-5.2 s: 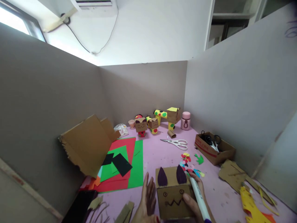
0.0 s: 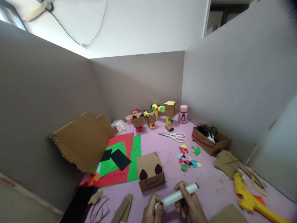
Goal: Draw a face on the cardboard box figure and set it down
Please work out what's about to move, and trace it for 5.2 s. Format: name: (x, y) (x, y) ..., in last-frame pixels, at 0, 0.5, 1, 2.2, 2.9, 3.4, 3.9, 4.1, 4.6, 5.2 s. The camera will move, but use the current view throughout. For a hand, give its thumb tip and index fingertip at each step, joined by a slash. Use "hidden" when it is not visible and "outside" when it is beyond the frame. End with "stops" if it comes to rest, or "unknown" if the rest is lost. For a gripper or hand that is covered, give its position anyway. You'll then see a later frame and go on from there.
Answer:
cardboard box figure with purple ears: (150, 171) (150, 171) (150, 171) (161, 146) (156, 148) (155, 148) (155, 148) (154, 151) (153, 159) (153, 153)
white marker pen: (178, 196) (229, 141) (223, 139) stops
right hand: (180, 182)/(176, 192) (232, 138)/(234, 141) (199, 160)/(198, 154) (174, 137)/(169, 133) (169, 138)/(163, 137) (167, 139)/(162, 138) (167, 142)/(163, 136) (167, 150)/(163, 138) (172, 148)/(169, 139) (167, 139)/(162, 141)

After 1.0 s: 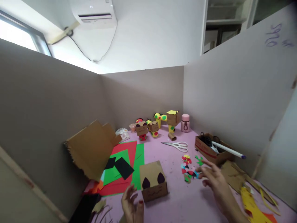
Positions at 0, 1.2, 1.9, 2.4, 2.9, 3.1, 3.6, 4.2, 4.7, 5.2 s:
cardboard box figure with purple ears: (154, 181) (164, 154) (159, 155) (158, 155) (159, 155) (158, 158) (156, 167) (157, 161) stops
left hand: (137, 194)/(130, 183) (147, 151)/(146, 143) (142, 151)/(143, 146) (141, 150)/(143, 147) (142, 153)/(142, 145) (143, 154)/(144, 148) (134, 155)/(135, 152) (139, 154)/(143, 151) (132, 154)/(131, 151) outside/(186, 218)
right hand: (202, 169)/(202, 163) (177, 145)/(172, 141) (172, 145)/(166, 145) (170, 146)/(166, 146) (171, 150)/(167, 144) (170, 158)/(166, 146) (176, 157)/(173, 147) (170, 147)/(166, 149) (190, 141)/(187, 139) outside/(201, 218)

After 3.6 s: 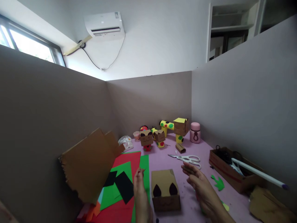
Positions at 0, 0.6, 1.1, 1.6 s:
cardboard box figure with purple ears: (165, 190) (166, 182) stops
left hand: (137, 173)/(140, 168) (144, 172)/(148, 167) (136, 173)/(134, 167) outside
right hand: (190, 179)/(184, 163) (183, 166)/(176, 165) (211, 162)/(204, 157) outside

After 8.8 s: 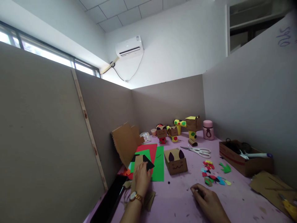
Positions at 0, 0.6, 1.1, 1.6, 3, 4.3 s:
left hand: (151, 168)/(149, 163) (155, 173)/(155, 167) (160, 173)/(165, 167) (161, 171)/(167, 170) (192, 201)/(199, 204) (153, 166)/(156, 164)
right hand: (191, 188)/(191, 195) (191, 188)/(192, 195) (192, 192)/(193, 197) (196, 187)/(199, 189) (194, 186)/(196, 188) (171, 159)/(188, 151)

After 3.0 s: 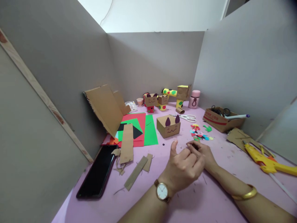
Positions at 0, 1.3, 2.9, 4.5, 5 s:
cardboard box figure with purple ears: (168, 126) (166, 122) (174, 122) stops
large green paper sheet: (150, 130) (150, 130) (150, 130) (133, 123) (126, 123)
left hand: (198, 157)/(201, 158) (147, 133)/(148, 131) unknown
right hand: (187, 145)/(186, 146) (162, 126)/(180, 117) (172, 150)/(164, 148) (172, 153)/(166, 153) (173, 153)/(167, 154)

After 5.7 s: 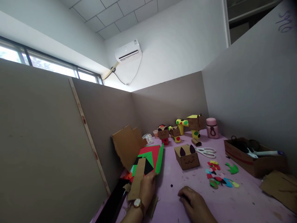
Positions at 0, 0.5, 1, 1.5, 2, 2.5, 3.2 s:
wide cardboard strip: (137, 178) (137, 178) (139, 171) (141, 165) (140, 165) (140, 170) (140, 170)
large green paper sheet: (159, 160) (160, 169) stops

